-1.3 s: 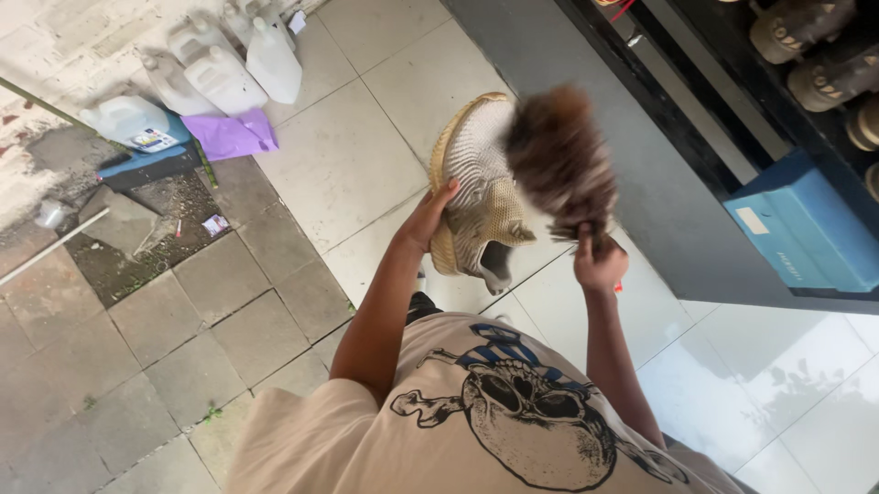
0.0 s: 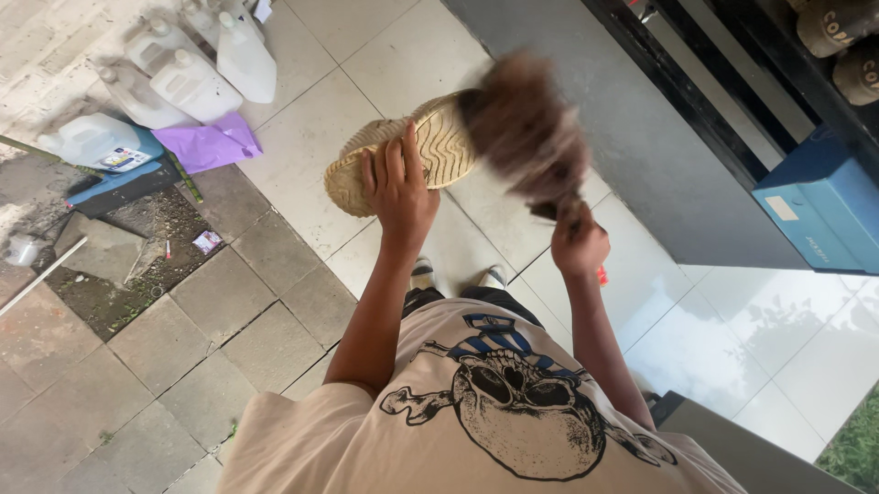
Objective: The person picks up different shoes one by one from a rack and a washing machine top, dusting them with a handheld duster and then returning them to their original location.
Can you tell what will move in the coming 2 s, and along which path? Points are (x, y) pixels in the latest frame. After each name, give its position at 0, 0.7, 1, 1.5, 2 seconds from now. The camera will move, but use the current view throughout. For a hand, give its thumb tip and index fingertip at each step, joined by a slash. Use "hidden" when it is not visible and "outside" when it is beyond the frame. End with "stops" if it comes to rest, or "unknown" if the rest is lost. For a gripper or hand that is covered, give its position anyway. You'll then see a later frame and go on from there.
beige knit sneaker: (405, 155) (434, 152) (499, 206) (501, 194) (481, 162)
brown feather duster: (533, 140) (558, 148) (530, 127) (580, 107) (575, 137)
left hand: (419, 170)/(407, 124) (460, 187)/(470, 181) (499, 221)/(515, 224) (494, 219)/(510, 219) (488, 196)/(450, 141)
right hand: (567, 210)/(570, 201) (610, 201)/(607, 186) (598, 176)/(600, 159) (606, 178)/(612, 177) (592, 198)/(594, 195)

